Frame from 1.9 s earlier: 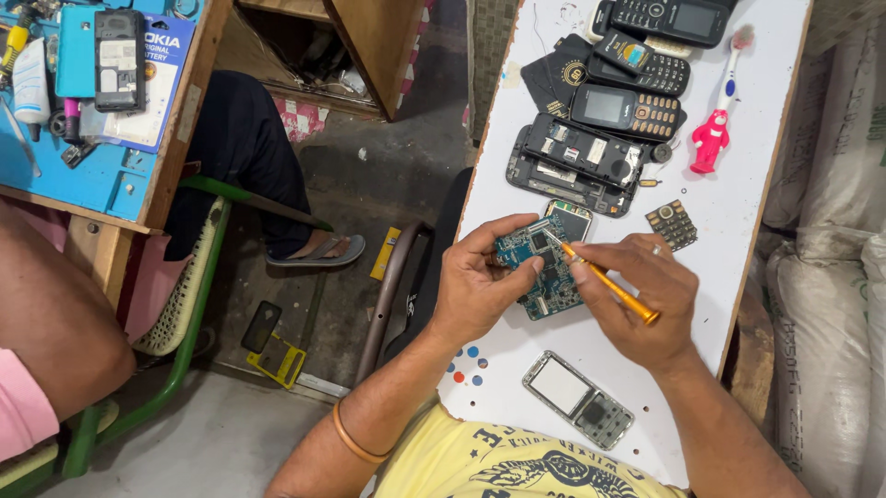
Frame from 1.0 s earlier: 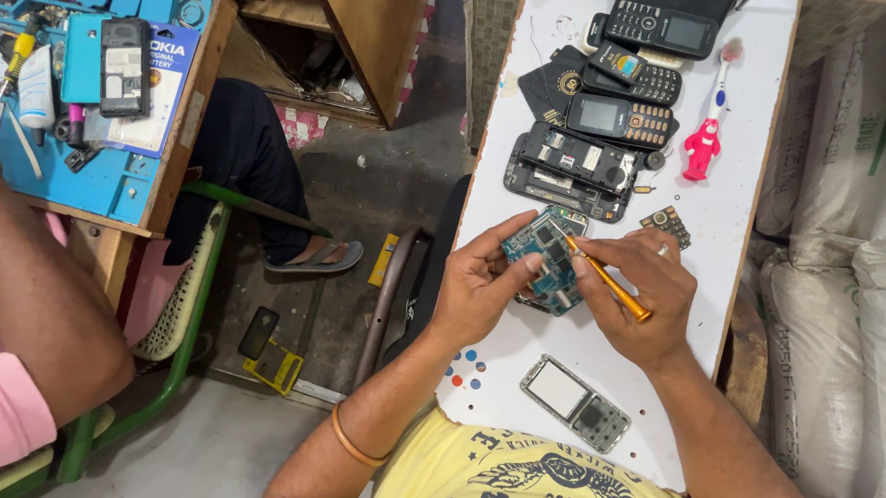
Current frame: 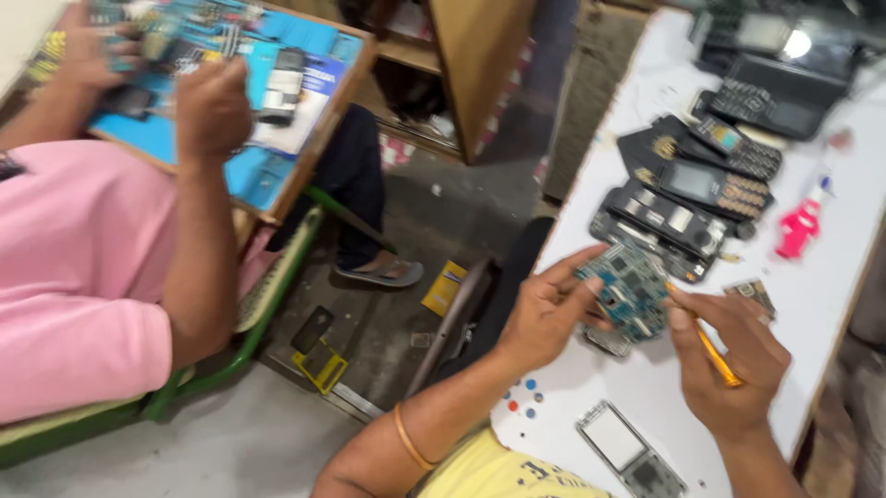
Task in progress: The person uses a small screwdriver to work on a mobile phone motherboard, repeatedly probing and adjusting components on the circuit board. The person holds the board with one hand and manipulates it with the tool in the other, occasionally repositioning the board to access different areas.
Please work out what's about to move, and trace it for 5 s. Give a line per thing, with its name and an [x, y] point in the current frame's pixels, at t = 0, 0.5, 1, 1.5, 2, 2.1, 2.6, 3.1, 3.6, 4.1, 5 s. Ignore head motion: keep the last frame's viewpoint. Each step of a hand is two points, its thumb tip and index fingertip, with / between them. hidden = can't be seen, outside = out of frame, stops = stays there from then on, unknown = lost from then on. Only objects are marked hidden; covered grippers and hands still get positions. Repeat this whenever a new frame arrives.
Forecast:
blue-green phone circuit board: [627, 290] [626, 296] [631, 287] [626, 289] [636, 299] [647, 305] [604, 276] [596, 264] stops
small orange screwdriver: [702, 339] [700, 323] [697, 320] [689, 324] [707, 326] [724, 326] [714, 350] [654, 338] [646, 349] stops
left hand: [597, 284]/[604, 247] [606, 292]/[608, 252] [603, 295]/[603, 244] [608, 298]/[600, 249] [617, 297]/[612, 253] [622, 309]/[613, 257] [582, 281]/[566, 243] [588, 285]/[580, 253] stops
right hand: [674, 306]/[678, 296] [666, 303]/[679, 287] [668, 308]/[678, 289] [657, 308]/[665, 288] [672, 311]/[683, 287] [689, 313]/[697, 287] [678, 321]/[688, 299] [631, 324]/[638, 304] [626, 330]/[629, 312] stops

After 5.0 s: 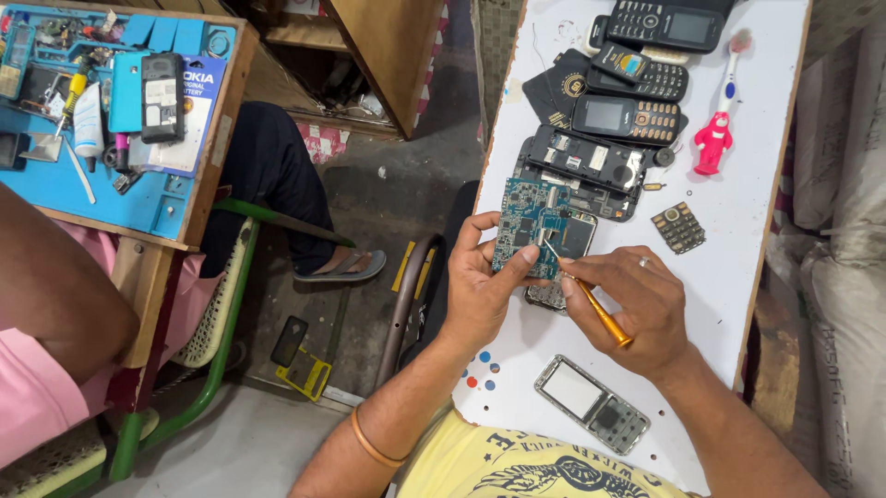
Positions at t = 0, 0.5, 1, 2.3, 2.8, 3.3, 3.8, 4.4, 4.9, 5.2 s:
blue-green phone circuit board: [532, 228] [532, 228] [536, 233] [556, 264] [550, 269] [604, 249] [608, 240] [600, 236] stops
small orange screwdriver: [591, 300] [637, 274] [622, 274] [642, 260] [640, 268] [705, 254] [715, 251] [683, 253] [685, 256] [690, 256]
left hand: [530, 250]/[510, 217] [527, 250]/[517, 220] [530, 253]/[524, 224] [543, 270]/[546, 267] [545, 299]/[523, 223] [585, 280]/[587, 201] [596, 270]/[592, 189] [588, 270]/[584, 188] [582, 261]/[571, 184] [551, 214]/[569, 187]
right hand: [571, 283]/[568, 266] [613, 256]/[617, 236] [599, 257]/[603, 238] [607, 253]/[611, 224] [602, 270]/[604, 231] [668, 272]/[670, 224] [675, 264]/[683, 218] [637, 288]/[657, 223] [637, 285]/[660, 221] [637, 281]/[666, 218]

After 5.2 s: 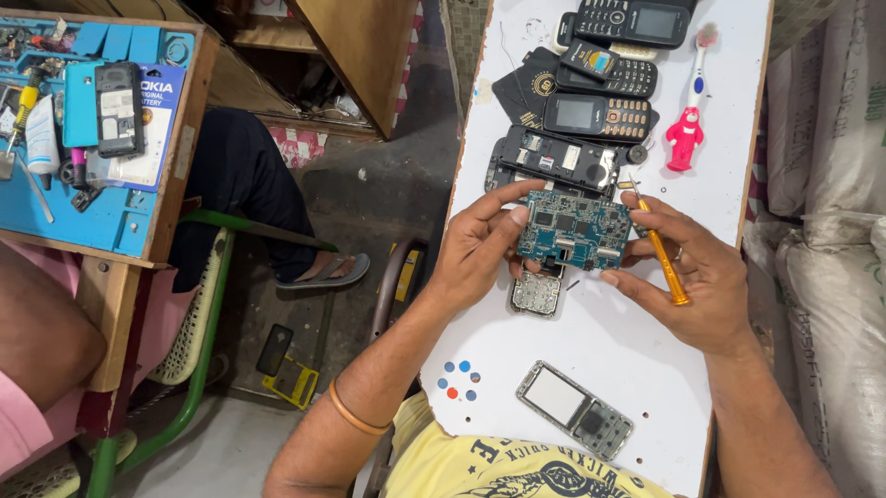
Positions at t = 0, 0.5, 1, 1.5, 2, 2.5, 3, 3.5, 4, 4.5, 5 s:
blue-green phone circuit board: [573, 231] [584, 231] [602, 237] [555, 221] [533, 204] [525, 203] [527, 206] [514, 194] [520, 194] [526, 193] [532, 201]
small orange screwdriver: [660, 250] [678, 245] [709, 231] [652, 224] [615, 260] [595, 271] [600, 268] [593, 283] [578, 288] [599, 284] [611, 256]
left hand: [521, 213]/[539, 184] [530, 222]/[539, 202] [558, 275]/[573, 201] [537, 224]/[541, 217] [522, 212]/[525, 199] [515, 210]/[516, 203] [516, 212]/[517, 204] [503, 200]/[500, 194] [510, 203]/[506, 197] [518, 207]/[514, 198] [522, 210]/[521, 197]
right hand: [610, 277]/[635, 213] [631, 268]/[656, 202] [662, 244]/[689, 183] [612, 227]/[620, 185] [584, 246]/[591, 225] [568, 253]/[569, 234] [568, 254]/[571, 238] [562, 266]/[561, 254] [547, 285]/[545, 267] [561, 269]/[562, 257] [583, 242]/[587, 224]

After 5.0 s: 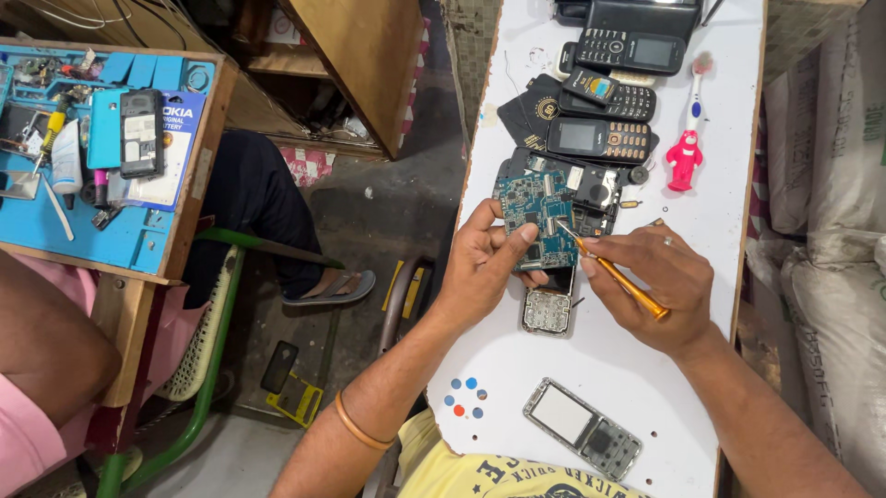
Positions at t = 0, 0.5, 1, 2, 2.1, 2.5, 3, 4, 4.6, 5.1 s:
blue-green phone circuit board: [539, 221] [538, 224] [558, 237] [553, 235] [556, 237] [551, 236] [538, 228] [538, 213] [526, 213] [526, 213]
small orange screwdriver: [617, 275] [613, 288] [638, 263] [628, 269] [636, 259] [628, 272] [613, 283] [607, 305] [604, 296] [589, 305]
left hand: [529, 230]/[527, 217] [530, 232]/[532, 221] [546, 243]/[548, 229] [542, 239]/[547, 226] [544, 243]/[549, 227] [541, 241]/[547, 228] [529, 231]/[532, 221] [531, 221]/[525, 220] [520, 222]/[516, 220] [519, 224]/[514, 222]
right hand: [589, 261]/[592, 244] [584, 269]/[585, 257] [608, 245]/[616, 227] [602, 250]/[607, 235] [602, 246]/[607, 233] [601, 254]/[604, 240] [582, 268]/[582, 254] [572, 304]/[567, 286] [572, 287]/[570, 275] [557, 295]/[554, 281]

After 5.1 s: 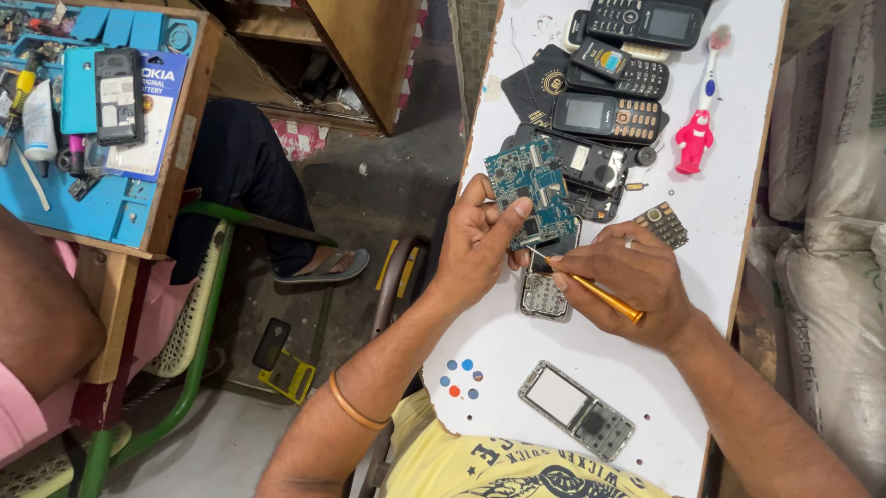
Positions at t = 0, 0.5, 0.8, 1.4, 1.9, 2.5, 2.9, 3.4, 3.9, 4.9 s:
blue-green phone circuit board: [530, 192] [533, 194] [530, 192] [542, 200] [552, 221] [554, 225] [548, 233] [556, 247] [578, 219] [576, 223]
small orange screwdriver: [592, 288] [589, 289] [603, 286] [628, 259] [651, 255] [646, 248] [649, 244] [637, 242] [663, 221] [660, 228]
left hand: [523, 203]/[517, 201] [525, 204]/[517, 202] [524, 204]/[516, 203] [530, 206]/[537, 198] [536, 219]/[544, 208] [537, 221]/[537, 210] [515, 195]/[538, 207] [521, 200]/[539, 224] [528, 207]/[542, 193] [528, 208]/[537, 206]
right hand: [560, 277]/[558, 263] [557, 279]/[556, 268] [568, 268]/[570, 259] [598, 239]/[600, 228] [620, 232]/[612, 219] [596, 245]/[608, 214] [587, 247]/[604, 208] [587, 266]/[591, 213] [611, 255]/[619, 182] [612, 253]/[616, 186]

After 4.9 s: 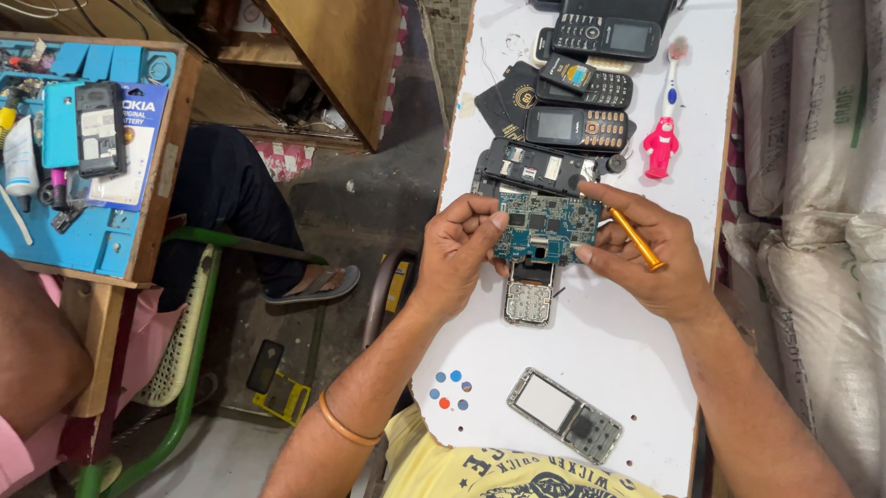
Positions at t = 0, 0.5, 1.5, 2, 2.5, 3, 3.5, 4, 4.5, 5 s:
blue-green phone circuit board: [547, 228] [543, 225] [533, 225] [534, 230] [530, 230] [540, 242] [546, 235] [520, 193] [509, 190] [522, 195]
small orange screwdriver: [627, 228] [618, 234] [615, 230] [631, 239] [626, 237] [630, 239] [636, 236] [647, 235] [623, 246] [611, 261]
left hand: [500, 216]/[509, 214] [535, 251]/[502, 168] [524, 247]/[496, 206] [535, 258]/[524, 204] [524, 247]/[522, 210] [536, 265]/[537, 230] [525, 251]/[536, 222] [497, 211]/[497, 187] [506, 218]/[495, 188] [513, 226]/[514, 193]
right hand: [584, 255]/[584, 190] [578, 252]/[580, 199] [582, 244]/[589, 199] [594, 226]/[587, 209] [587, 228]/[582, 201] [586, 234]/[587, 203] [591, 229]/[595, 196] [618, 215]/[596, 193] [609, 239]/[607, 212] [594, 247]/[583, 226]

